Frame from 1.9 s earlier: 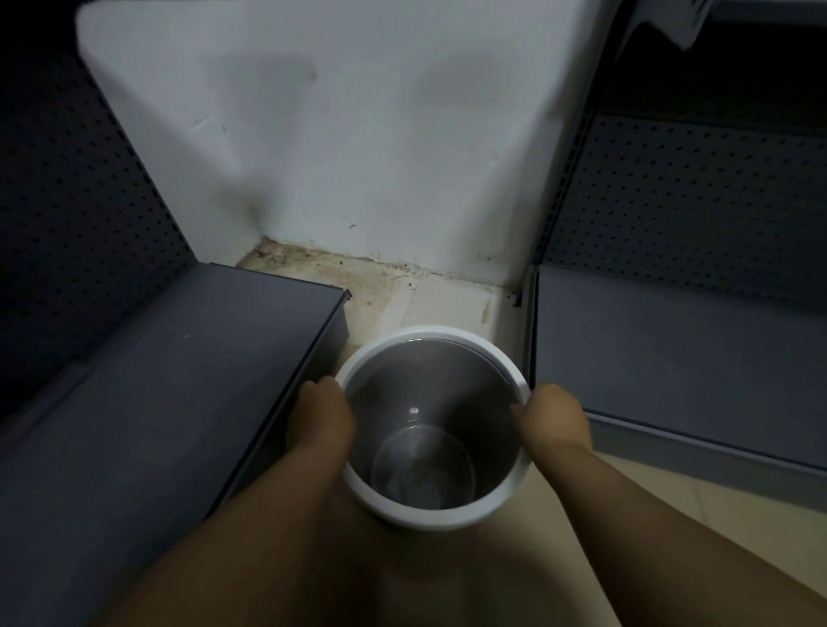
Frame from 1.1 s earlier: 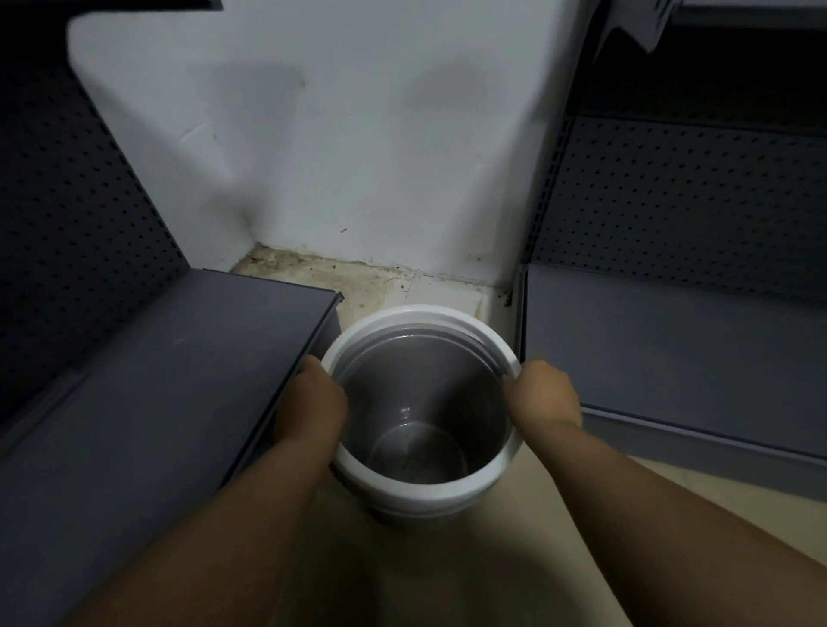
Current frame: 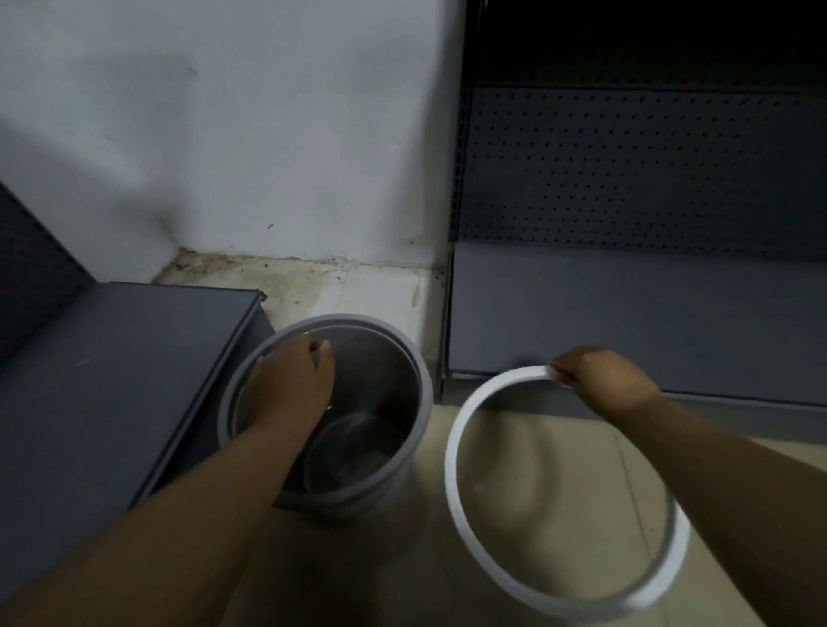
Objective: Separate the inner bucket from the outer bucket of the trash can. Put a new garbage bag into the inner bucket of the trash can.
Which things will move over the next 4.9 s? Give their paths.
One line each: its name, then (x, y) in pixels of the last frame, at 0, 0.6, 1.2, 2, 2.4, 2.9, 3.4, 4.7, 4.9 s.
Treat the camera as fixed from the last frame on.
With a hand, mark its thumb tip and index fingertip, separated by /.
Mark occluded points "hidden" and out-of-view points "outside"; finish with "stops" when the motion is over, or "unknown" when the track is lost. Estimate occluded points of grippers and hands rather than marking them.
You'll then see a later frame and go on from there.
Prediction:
white plastic trash can ring: (566, 493) (532, 508) (483, 500) stops
red plastic garbage bag: hidden hidden hidden hidden hidden hidden hidden (313, 315) (338, 375)
left hand: (324, 336)/(324, 362) (315, 358)/(312, 378) (231, 221)/(231, 258) unknown
right hand: (562, 375)/(559, 381) (531, 416)/(521, 413) (509, 316)/(503, 316) unknown

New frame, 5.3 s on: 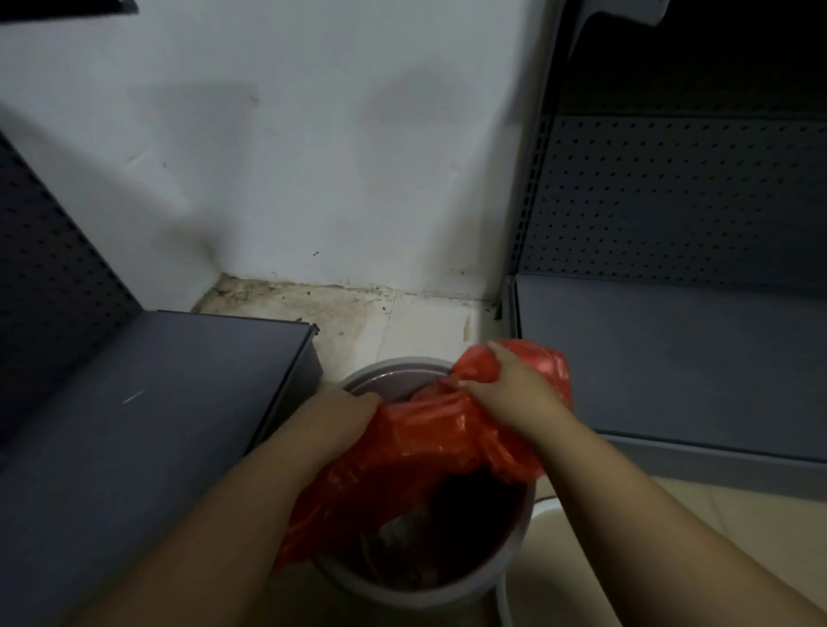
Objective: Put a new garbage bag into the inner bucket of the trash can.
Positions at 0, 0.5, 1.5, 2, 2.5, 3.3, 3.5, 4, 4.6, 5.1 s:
red plastic garbage bag: (420, 446) (366, 512) (351, 457) (373, 459) (382, 457) (420, 464) (421, 466) (405, 466) (411, 423) (414, 426)
left hand: (371, 393)/(354, 413) (357, 461)/(328, 491) (328, 357)/(328, 376) (307, 351)/(307, 370) (310, 342)/(305, 345) (391, 409)/(371, 417) (425, 437)/(409, 440) (377, 455)/(374, 380) (378, 397)/(378, 350) (361, 387)/(365, 377)
right hand: (456, 377)/(484, 337) (410, 476)/(412, 476) (377, 496)/(363, 417) unknown

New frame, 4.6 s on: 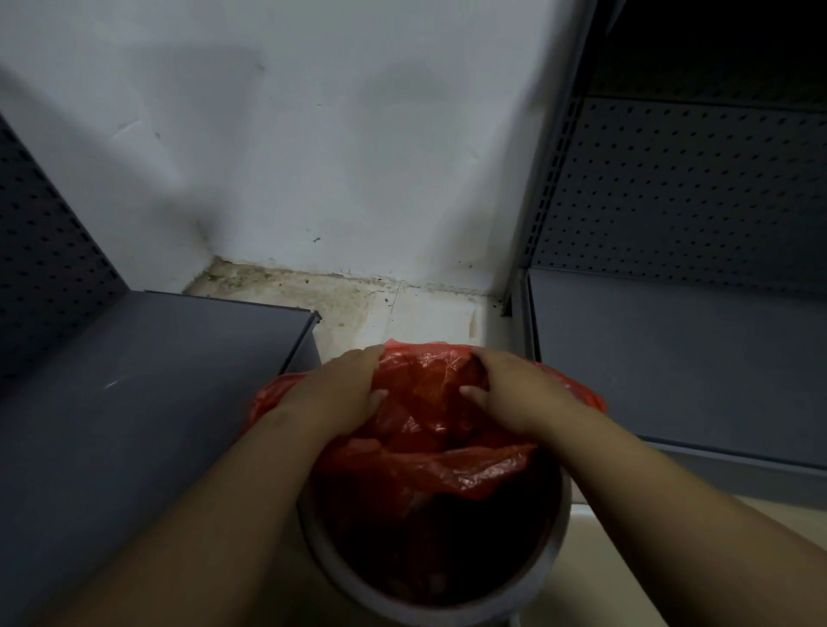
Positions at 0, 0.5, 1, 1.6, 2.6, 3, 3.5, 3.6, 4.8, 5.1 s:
white plastic trash can ring: (581, 582) (581, 582) (581, 582) (581, 582) (581, 582) (581, 582) (581, 582) (581, 582) (610, 602) (623, 618)
red plastic garbage bag: (426, 420) (429, 423) (410, 406) (405, 436) (403, 453) (407, 453) (408, 444) (404, 441) (408, 432) (408, 432)
gray plastic trash bucket: (434, 491) (433, 492) (413, 458) (407, 461) stops
left hand: (390, 390)/(390, 340) (371, 379)/(375, 369) (308, 406)/(328, 390) (298, 418)/(270, 383) (377, 538)/(365, 467) (308, 399)/(296, 355) (269, 375)/(288, 372) (270, 373)/(295, 373) (325, 348)/(313, 334) (316, 354)/(303, 340)
right hand: (456, 386)/(467, 347) (490, 376)/(489, 385) (494, 364)/(485, 352) (509, 450)/(520, 382) (467, 482)/(477, 410) (495, 394)/(509, 343) (502, 366)/(510, 346) (498, 364)/(505, 345) (532, 532)/(529, 528) (542, 540)/(535, 530)

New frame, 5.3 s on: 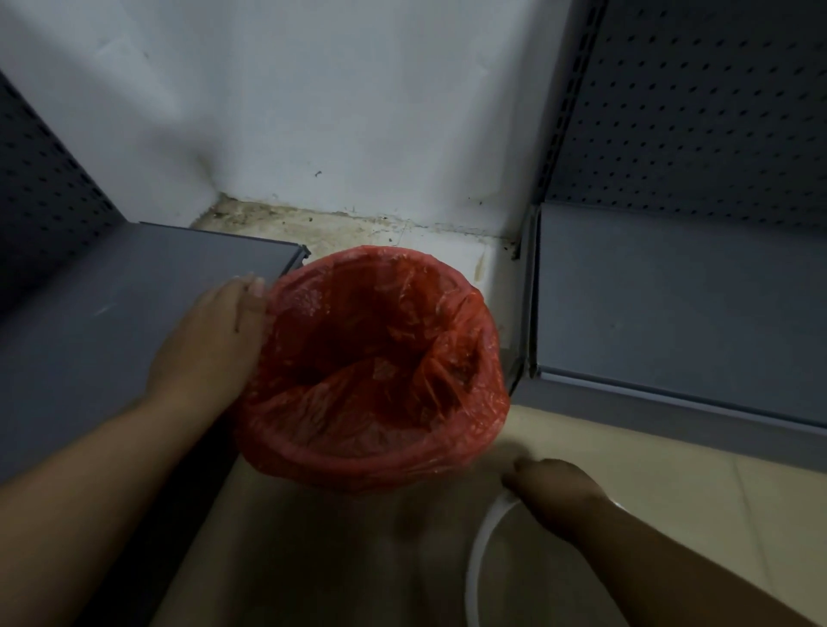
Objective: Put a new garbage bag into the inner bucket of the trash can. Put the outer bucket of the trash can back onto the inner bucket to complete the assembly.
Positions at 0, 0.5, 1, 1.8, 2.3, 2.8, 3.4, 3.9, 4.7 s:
white plastic trash can ring: (569, 575) (564, 596) (329, 510) (321, 372) (322, 370) (330, 366) (317, 374) (318, 366) (343, 313)
left hand: (260, 280)/(257, 278) (255, 268)/(266, 284) (194, 247)/(242, 261) (234, 265)/(272, 298) (270, 287)/(278, 268) (282, 293)/(289, 275) (322, 309)/(321, 280) (289, 287)/(303, 265) (294, 275)/(299, 254)
right hand: (502, 475)/(505, 471) (520, 451)/(490, 435) (457, 308)/(456, 301) (444, 280)/(464, 264) (436, 281)/(443, 274) (433, 284)/(444, 276) (388, 319)/(422, 283) (406, 300)/(430, 265) (428, 268)/(444, 246)

